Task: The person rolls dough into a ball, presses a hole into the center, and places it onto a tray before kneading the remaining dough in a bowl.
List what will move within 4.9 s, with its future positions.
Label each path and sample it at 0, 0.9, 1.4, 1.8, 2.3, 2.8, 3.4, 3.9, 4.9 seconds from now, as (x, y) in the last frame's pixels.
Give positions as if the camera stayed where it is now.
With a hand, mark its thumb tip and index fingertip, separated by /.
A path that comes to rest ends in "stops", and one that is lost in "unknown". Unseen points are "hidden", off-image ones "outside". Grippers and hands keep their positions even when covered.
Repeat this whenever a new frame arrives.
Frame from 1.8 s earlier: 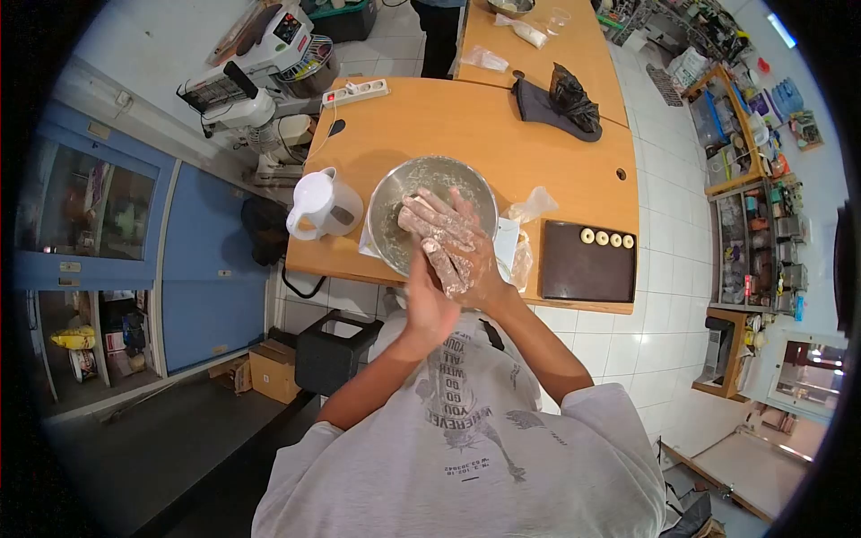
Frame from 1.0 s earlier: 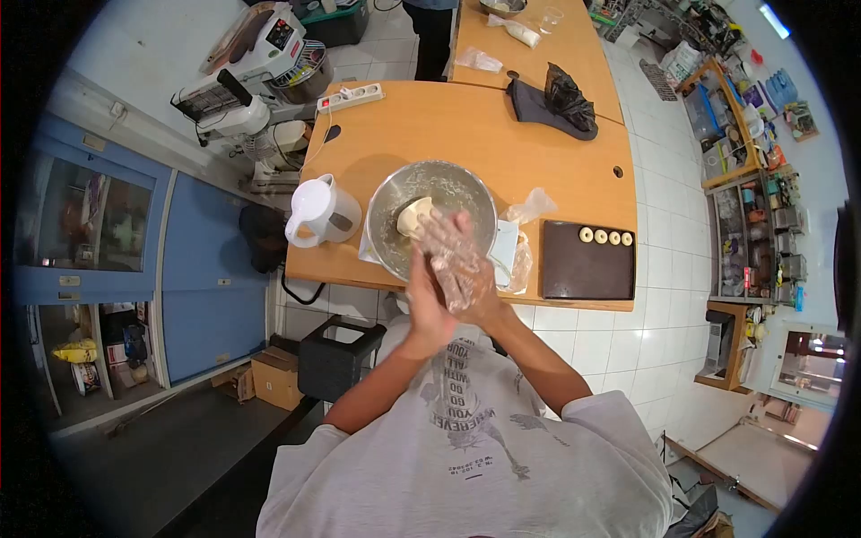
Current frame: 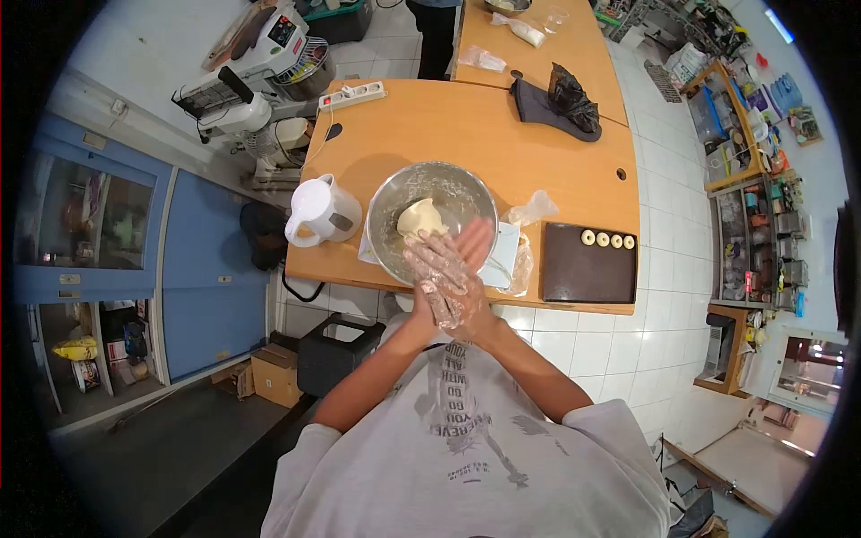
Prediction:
left hand: (426, 232)/(460, 211) (430, 243)/(468, 214) (429, 243)/(465, 222) (428, 240)/(471, 218) (414, 218)/(447, 203) (418, 206)/(444, 187) (444, 229)/(468, 190) unknown
right hand: (424, 281)/(409, 249) (426, 267)/(411, 235) (430, 256)/(420, 223) (424, 248)/(411, 216) (436, 234)/(427, 201) (422, 254)/(408, 221) (433, 232)/(443, 198) (433, 234)/(413, 204) (411, 227)/(399, 193)

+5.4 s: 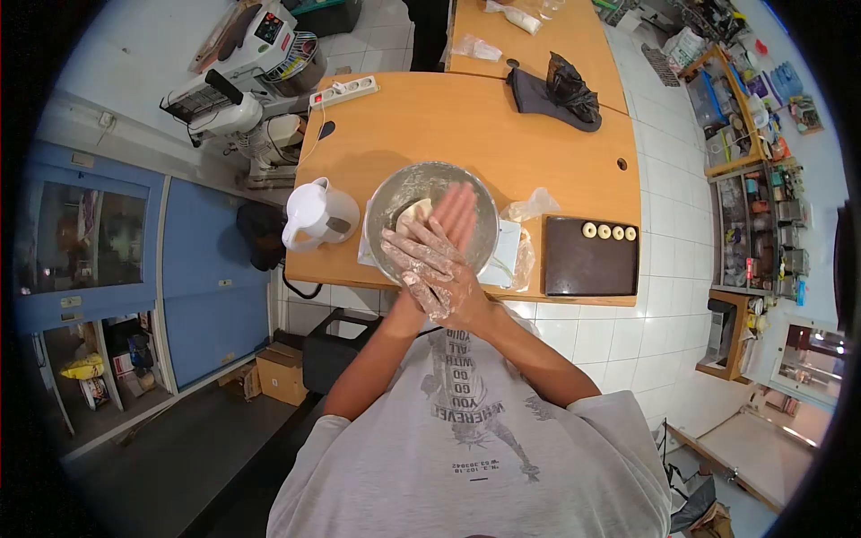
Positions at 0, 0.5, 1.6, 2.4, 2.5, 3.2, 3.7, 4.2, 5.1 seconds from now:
left hand: (418, 213)/(458, 185) (420, 244)/(457, 207) (408, 245)/(444, 212) (395, 238)/(429, 206) (409, 255)/(442, 226) (399, 221)/(440, 192) (390, 214)/(432, 182) unknown
right hand: (411, 268)/(391, 233) (443, 226)/(458, 196) (390, 271)/(380, 236) (385, 296)/(361, 268) (400, 271)/(379, 239) (403, 275)/(387, 243) (389, 277)/(366, 251) (376, 273)/(356, 242) (424, 235)/(437, 201)

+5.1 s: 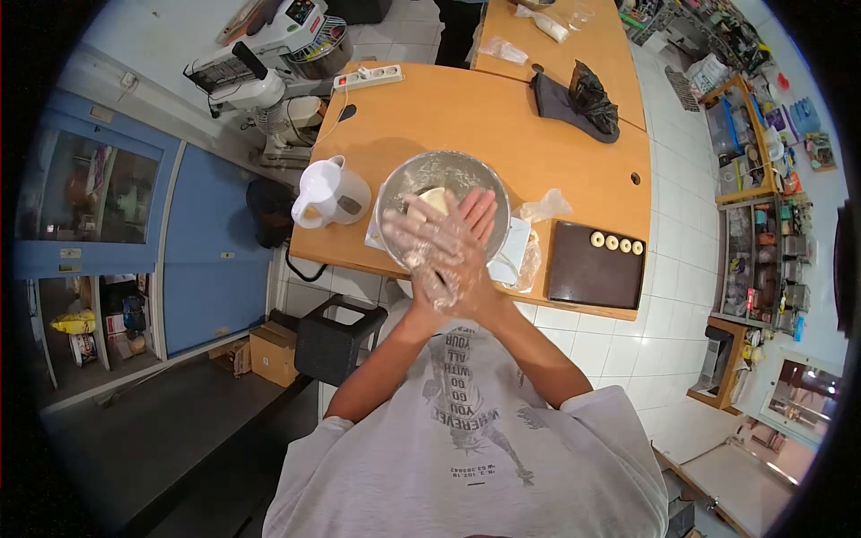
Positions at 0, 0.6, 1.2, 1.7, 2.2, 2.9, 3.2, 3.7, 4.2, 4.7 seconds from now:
small round piece of dough: hidden hidden hidden hidden hidden (436, 226) (447, 232) (442, 232) (442, 242) (423, 262)
left hand: (426, 225)/(467, 187) (380, 199)/(424, 173) (407, 236)/(437, 194) (419, 219)/(471, 189) (417, 212)/(469, 183) (411, 173)/(464, 158) (422, 185)/(474, 171) (411, 189)/(465, 173) (403, 204)/(453, 183) (390, 200)/(457, 179)
right hand: (438, 215)/(455, 183) (401, 240)/(382, 204) (403, 274)/(378, 242) (397, 246)/(379, 215) (462, 202)/(485, 176) (447, 248)/(447, 210) (447, 255)/(448, 217) (451, 257)/(456, 216) (443, 261)/(449, 228) (445, 275)/(454, 233)

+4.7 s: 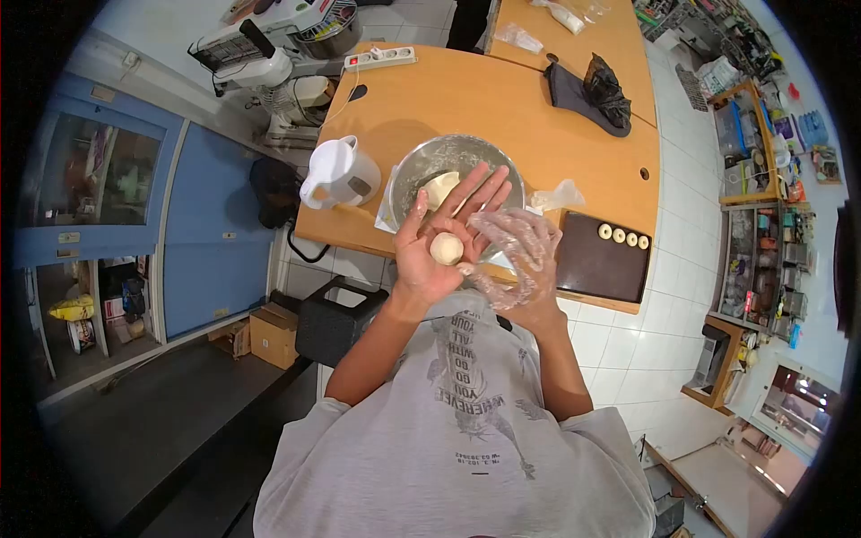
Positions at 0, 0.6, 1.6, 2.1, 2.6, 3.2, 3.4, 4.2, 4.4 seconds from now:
small round piece of dough: (447, 249) (455, 231) (454, 227) (449, 228) (441, 229) (451, 236) (467, 220) (519, 212) (528, 213)
left hand: (416, 184)/(484, 166) (429, 170)/(492, 159) (402, 165)/(479, 137) (393, 166)/(471, 138) (383, 171)/(453, 143) (403, 174)/(458, 165) (442, 204)/(464, 185) (512, 216)/(502, 191) (531, 224)/(518, 198)
right hand: (468, 263)/(482, 220) (466, 248)/(477, 207) (450, 233)/(494, 186) (445, 230)/(485, 182) (461, 225)/(491, 168) (452, 245)/(457, 209) (468, 227)/(478, 187) (518, 219)/(521, 179) (527, 217)/(531, 178)

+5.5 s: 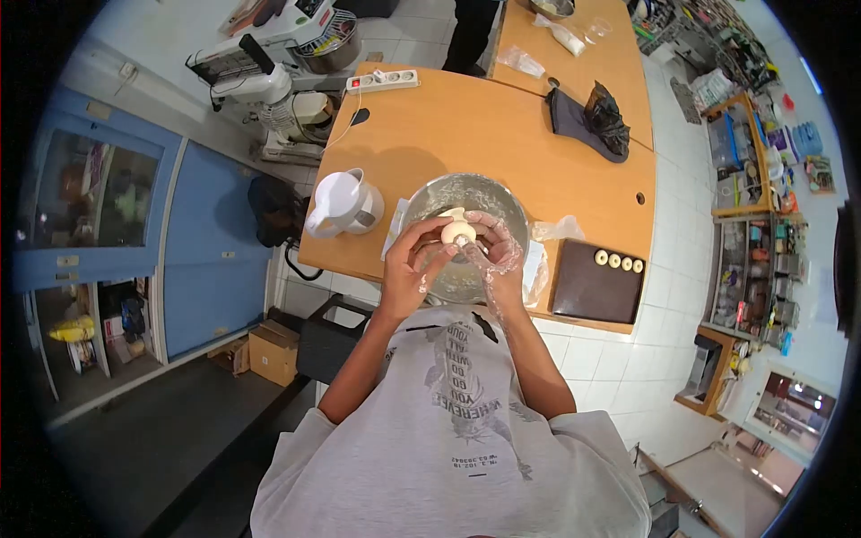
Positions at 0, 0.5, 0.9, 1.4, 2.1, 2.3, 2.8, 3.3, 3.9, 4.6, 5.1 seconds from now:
left hand: (452, 247)/(447, 218) (446, 235)/(444, 208) (449, 231)/(450, 203) (449, 231)/(449, 208) (453, 227)/(455, 197) (454, 230)/(457, 200) (459, 233)/(460, 204) (456, 234)/(459, 196) (455, 233)/(463, 196) (459, 237)/(464, 203) (460, 237)/(464, 204)

